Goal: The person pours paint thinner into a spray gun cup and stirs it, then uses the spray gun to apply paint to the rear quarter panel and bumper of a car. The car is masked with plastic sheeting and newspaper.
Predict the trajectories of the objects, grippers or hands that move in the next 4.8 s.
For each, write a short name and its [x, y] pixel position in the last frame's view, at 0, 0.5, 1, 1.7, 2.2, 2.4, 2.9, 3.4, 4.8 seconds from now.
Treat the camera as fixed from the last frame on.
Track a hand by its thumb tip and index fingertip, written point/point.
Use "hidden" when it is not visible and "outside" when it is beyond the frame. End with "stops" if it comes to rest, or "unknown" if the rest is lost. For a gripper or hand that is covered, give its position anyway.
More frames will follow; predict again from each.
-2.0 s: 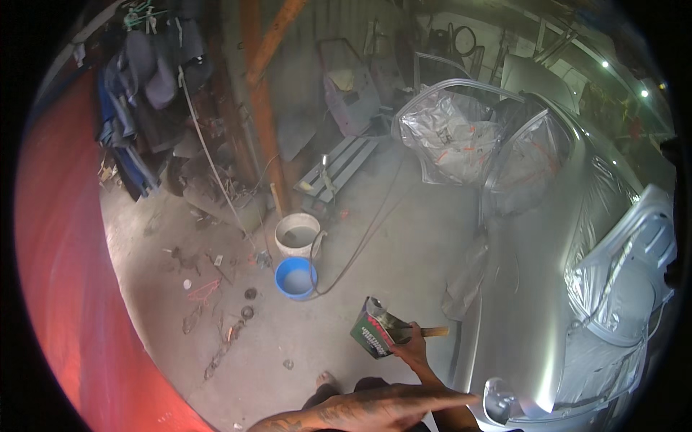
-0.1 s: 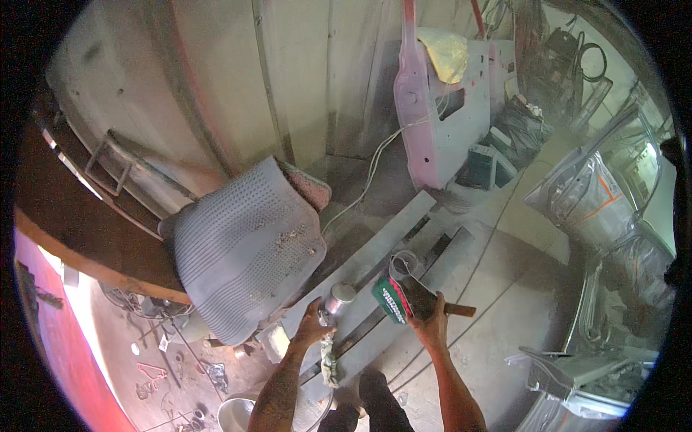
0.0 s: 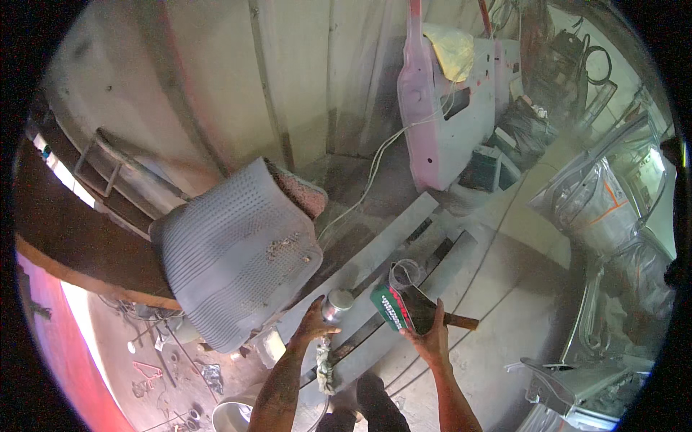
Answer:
cut-open green thinner can with stir stick: [403, 308] [402, 302] [402, 302] [402, 302] [402, 302] [402, 302] [402, 302] [403, 302] [328, 361]
spray gun with metal cup: [334, 310] [335, 322] [322, 359] [312, 350] [329, 344] [330, 342] [326, 346] [329, 346] [299, 353]
round white spray cup lid: [342, 298] [339, 314] [333, 353] [346, 314] stops
clear plastic bottle-top funnel: [405, 274] [405, 274] [405, 274] [405, 274] [412, 270] [378, 312] [323, 344] [321, 345] [327, 344]
left hand: [341, 329]/[325, 294] [349, 334]/[332, 304] [336, 367]/[325, 337] [333, 373]/[315, 337] [346, 359]/[329, 326] [348, 358]/[331, 322] [338, 358]/[328, 333] [334, 361]/[325, 334] [332, 353]/[314, 334]
right hand: [404, 328]/[443, 298] [380, 365]/[406, 329] [328, 369]/[335, 329] [338, 327]/[346, 310] [404, 290]/[413, 281] [378, 338]/[383, 331] [381, 362]/[409, 338] [400, 327]/[433, 297] [378, 377]/[341, 322]

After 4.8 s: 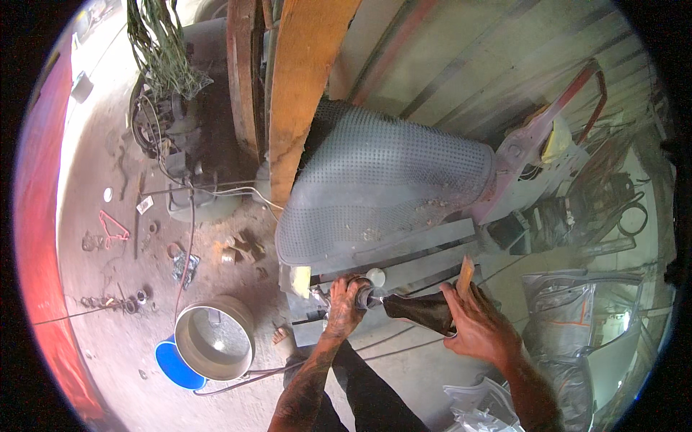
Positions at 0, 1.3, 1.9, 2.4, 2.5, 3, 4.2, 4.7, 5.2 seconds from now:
cut-open green thinner can with stir stick: [424, 312] [428, 320] [428, 320] [430, 322] [430, 323] [430, 327] [440, 284] [474, 271] [474, 271]
spray gun with metal cup: [355, 295] [359, 299] [360, 299] [360, 300] [360, 300] [359, 301] [358, 308] [364, 303] [392, 300]
clear plastic bottle-top funnel: [368, 297] [374, 301] [375, 300] [375, 301] [375, 301] [375, 302] [359, 309] [363, 304] [401, 300]
left hand: [365, 307]/[366, 283] [368, 310]/[372, 286] [369, 310]/[373, 286] [370, 312]/[373, 288] [369, 313]/[373, 288] [367, 313]/[372, 289] [366, 321]/[372, 298] [370, 313]/[376, 291] [394, 315]/[404, 284]
right hand: [447, 338]/[448, 285] [451, 339]/[449, 289] [451, 338]/[449, 289] [451, 339]/[451, 291] [451, 341]/[451, 292] [452, 343]/[450, 293] [423, 305]/[457, 295] [414, 334]/[433, 313] [404, 315]/[411, 311]

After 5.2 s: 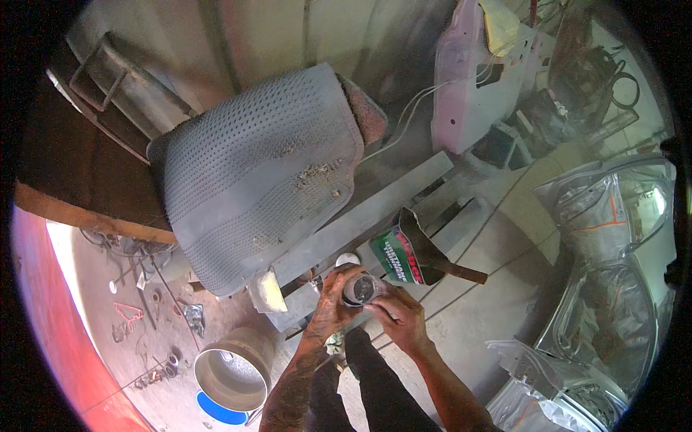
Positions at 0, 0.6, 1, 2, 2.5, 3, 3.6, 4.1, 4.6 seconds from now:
spray gun with metal cup: [355, 292] [379, 265] [382, 259] [390, 255] [390, 254] [387, 256] [394, 256] [390, 255] [373, 270]
clear plastic bottle-top funnel: [363, 288] [416, 263] [408, 258] [426, 253] [430, 255] [412, 255] [436, 251] [419, 255] [382, 263]
left hand: [367, 305]/[360, 270] [398, 282]/[378, 244] [406, 277]/[385, 239] [408, 273]/[384, 231] [409, 271]/[386, 234] [406, 273]/[387, 236] [412, 274]/[390, 235] [410, 274]/[390, 234] [387, 280]/[382, 251]
right hand: [368, 307]/[373, 301] [421, 288]/[430, 278] [415, 287]/[419, 273] [436, 279]/[445, 267] [435, 281]/[443, 265] [417, 279]/[423, 266] [446, 275]/[453, 261] [426, 279]/[430, 263] [381, 294]/[386, 268]

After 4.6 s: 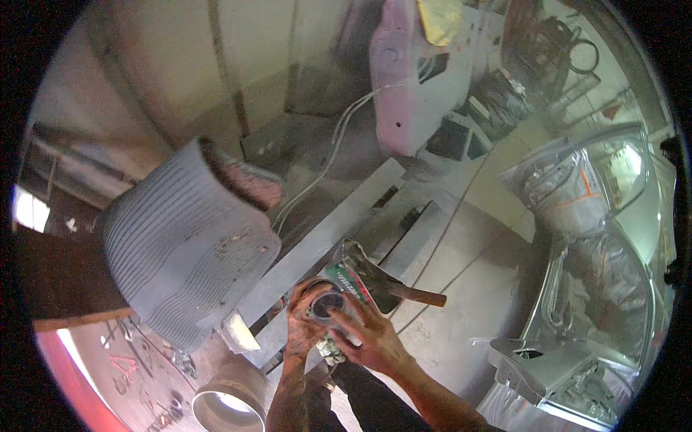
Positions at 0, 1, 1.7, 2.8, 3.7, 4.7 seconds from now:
cut-open green thinner can with stir stick: [364, 279] [369, 300] [313, 370] [319, 362] [309, 358] [364, 282]
spray gun with metal cup: [324, 308] [294, 318] [287, 324] [293, 321] [290, 322] [285, 322]
clear plastic bottle-top funnel: [328, 305] [297, 313] [299, 323] [305, 320] [304, 319] [294, 317]
left hand: [341, 314]/[330, 288] [316, 323]/[296, 304] [310, 331]/[285, 312] [314, 326]/[290, 310] [311, 327]/[288, 311] [303, 332]/[279, 310]
right hand: [333, 333]/[332, 310] [405, 331]/[401, 276] [370, 390]/[319, 335] [361, 381]/[306, 330] [343, 380]/[287, 328] [383, 313]/[409, 270]

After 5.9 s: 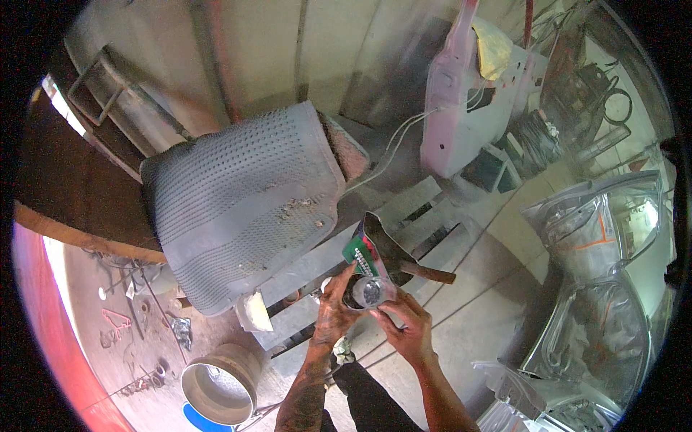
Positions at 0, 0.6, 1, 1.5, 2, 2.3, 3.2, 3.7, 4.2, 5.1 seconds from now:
spray gun with metal cup: [356, 294] [359, 284] [361, 278] [372, 275] [373, 275] [371, 274] [365, 273] [367, 267] [358, 265] [304, 307]
clear plastic bottle-top funnel: [373, 292] [380, 287] [388, 276] [412, 273] [415, 275] [410, 277] [393, 267] [400, 258] [399, 235] [380, 221]
left hand: [370, 310]/[355, 268] [379, 302]/[352, 258] [384, 297]/[356, 251] [389, 296]/[360, 248] [391, 294]/[365, 249] [390, 293]/[361, 248] [385, 291]/[358, 247] [388, 285]/[360, 242] [378, 282]/[346, 242] [332, 315]/[286, 284]
right hand: [374, 314]/[381, 306] [381, 312]/[388, 300] [391, 303]/[399, 292] [417, 303]/[429, 290] [421, 308]/[432, 293] [414, 310]/[426, 296] [398, 292]/[406, 281] [407, 281]/[417, 270] [403, 251]/[412, 245] [344, 299]/[344, 281]

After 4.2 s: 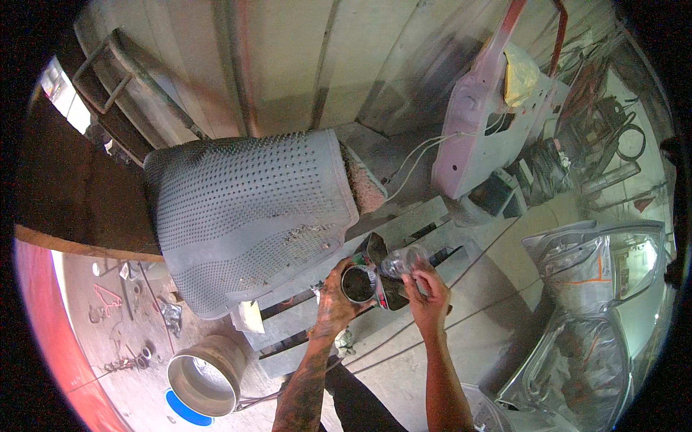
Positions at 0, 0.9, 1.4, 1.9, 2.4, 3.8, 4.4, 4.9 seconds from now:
spray gun with metal cup: [358, 284] [300, 319] [300, 320] [303, 324] [293, 329] outside hidden hidden
round white spray cup lid: [326, 300] [328, 298] [342, 292] [306, 319] [293, 329] hidden hidden hidden
clear plastic bottle-top funnel: [403, 262] [386, 246] [386, 246] [386, 246] [386, 246] hidden hidden hidden
left hand: [376, 303]/[349, 260] [327, 329]/[285, 295] [322, 334]/[285, 298] [308, 324]/[295, 300] [317, 340]/[282, 303] outside/[124, 427] unknown
right hand: [405, 276]/[414, 272] [339, 312]/[342, 295] [329, 307]/[341, 288] [310, 340]/[304, 316] [298, 353]/[292, 326] outside unknown

